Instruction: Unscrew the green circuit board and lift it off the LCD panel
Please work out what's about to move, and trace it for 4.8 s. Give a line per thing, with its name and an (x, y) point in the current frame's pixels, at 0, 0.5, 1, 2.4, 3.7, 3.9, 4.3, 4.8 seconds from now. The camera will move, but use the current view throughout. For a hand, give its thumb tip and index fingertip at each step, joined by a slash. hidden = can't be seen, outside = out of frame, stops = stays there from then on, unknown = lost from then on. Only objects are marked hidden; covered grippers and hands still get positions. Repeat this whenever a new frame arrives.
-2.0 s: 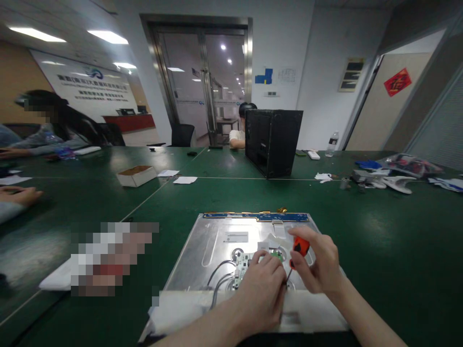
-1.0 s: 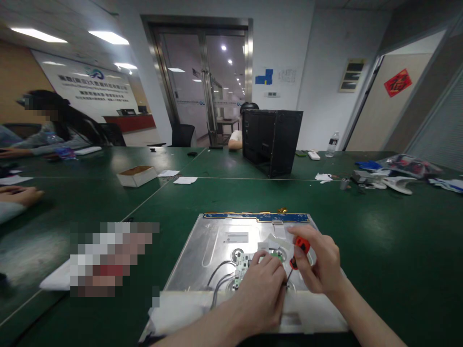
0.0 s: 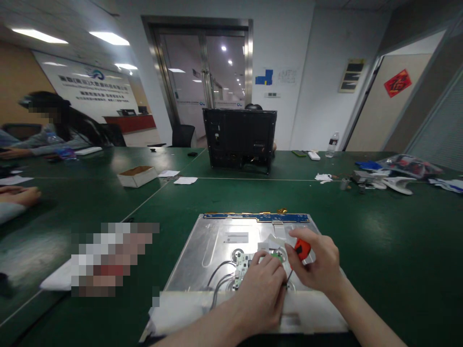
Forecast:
right hand: (290, 246)/(290, 239) (301, 252)/(288, 234) (290, 250)/(288, 237) (288, 250)/(286, 236) (292, 245)/(290, 239) (292, 247)/(289, 240) (293, 246)/(288, 234) (300, 251)/(287, 234)

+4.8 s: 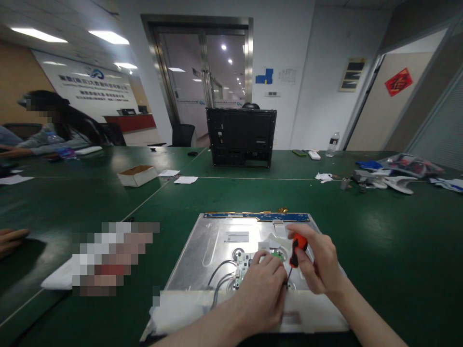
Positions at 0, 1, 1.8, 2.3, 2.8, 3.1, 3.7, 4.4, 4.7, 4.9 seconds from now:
right hand: (301, 251)/(288, 233) (292, 247)/(288, 236) (293, 250)/(287, 231) (288, 248)/(287, 238) (295, 253)/(289, 239) (298, 251)/(293, 235) (298, 249)/(288, 236) stops

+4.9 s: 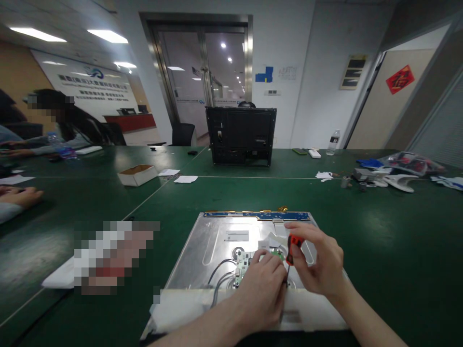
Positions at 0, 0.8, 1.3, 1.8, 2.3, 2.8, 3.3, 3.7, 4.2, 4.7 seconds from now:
right hand: (295, 246)/(291, 237) (296, 241)/(286, 232) (297, 247)/(296, 234) (292, 245)/(288, 234) (296, 246)/(298, 233) (292, 250)/(294, 241) (294, 248)/(299, 241) (294, 248)/(295, 238) stops

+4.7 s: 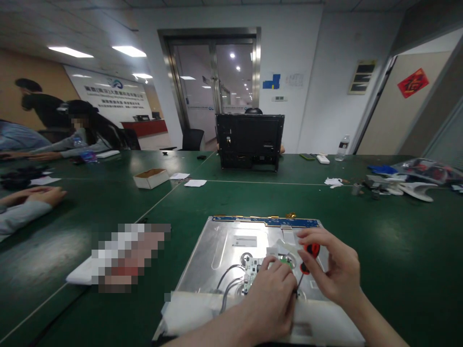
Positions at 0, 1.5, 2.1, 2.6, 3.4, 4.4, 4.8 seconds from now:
orange and black screwdriver: (309, 257) (304, 259) (299, 256) (312, 261) (308, 258) (309, 260) (305, 257)
left hand: (295, 299)/(295, 296) (295, 299)/(301, 290) stops
right hand: (304, 251)/(303, 245) (302, 256)/(296, 235) (300, 254)/(291, 239) (302, 255)/(306, 245) (307, 258)/(303, 243) (310, 260)/(302, 247) (296, 252)/(294, 238)

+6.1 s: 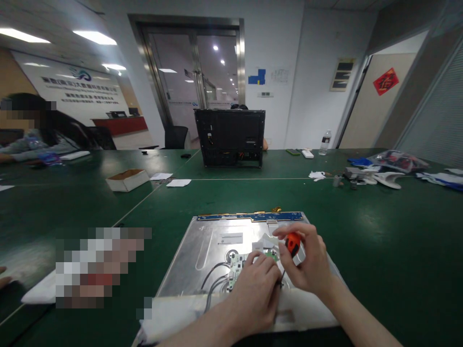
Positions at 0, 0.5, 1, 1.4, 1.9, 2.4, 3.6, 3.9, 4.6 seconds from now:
left hand: (279, 289)/(284, 284) (278, 286)/(286, 281) (278, 286)/(286, 279) (279, 286)/(285, 280) (280, 284)/(285, 278) (281, 284)/(284, 278) (282, 280)/(282, 274) (282, 283)/(284, 276) (278, 289)/(285, 279)
right hand: (281, 247)/(282, 234) (281, 249)/(273, 231) (286, 252)/(277, 235) (277, 251)/(277, 237) (285, 251)/(276, 234) stops

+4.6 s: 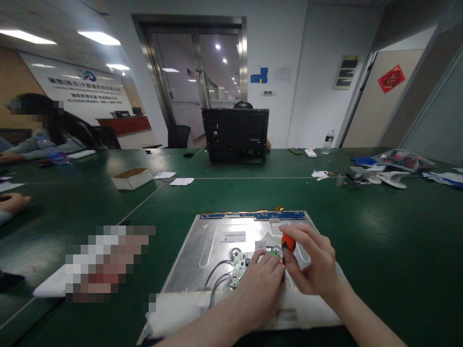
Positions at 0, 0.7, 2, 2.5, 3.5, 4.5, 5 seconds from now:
orange and black screwdriver: (288, 249) (293, 249) (294, 246) (304, 249) (387, 235) (411, 234) (382, 231)
silver LCD panel with green circuit board: (251, 264) (251, 264) (252, 262) (276, 258) (353, 242) (379, 239) (395, 239)
left hand: (282, 287)/(288, 277) (283, 284)/(288, 278) (184, 279)/(189, 255) (211, 293)/(211, 257) (325, 282)/(303, 244) (359, 274)/(329, 237) (382, 273)/(347, 236)
right hand: (290, 251)/(279, 230) (292, 251)/(286, 234) (288, 243)/(289, 248) (298, 247)/(302, 254) (377, 234)/(376, 237) (393, 231)/(397, 237) (377, 232)/(375, 234)

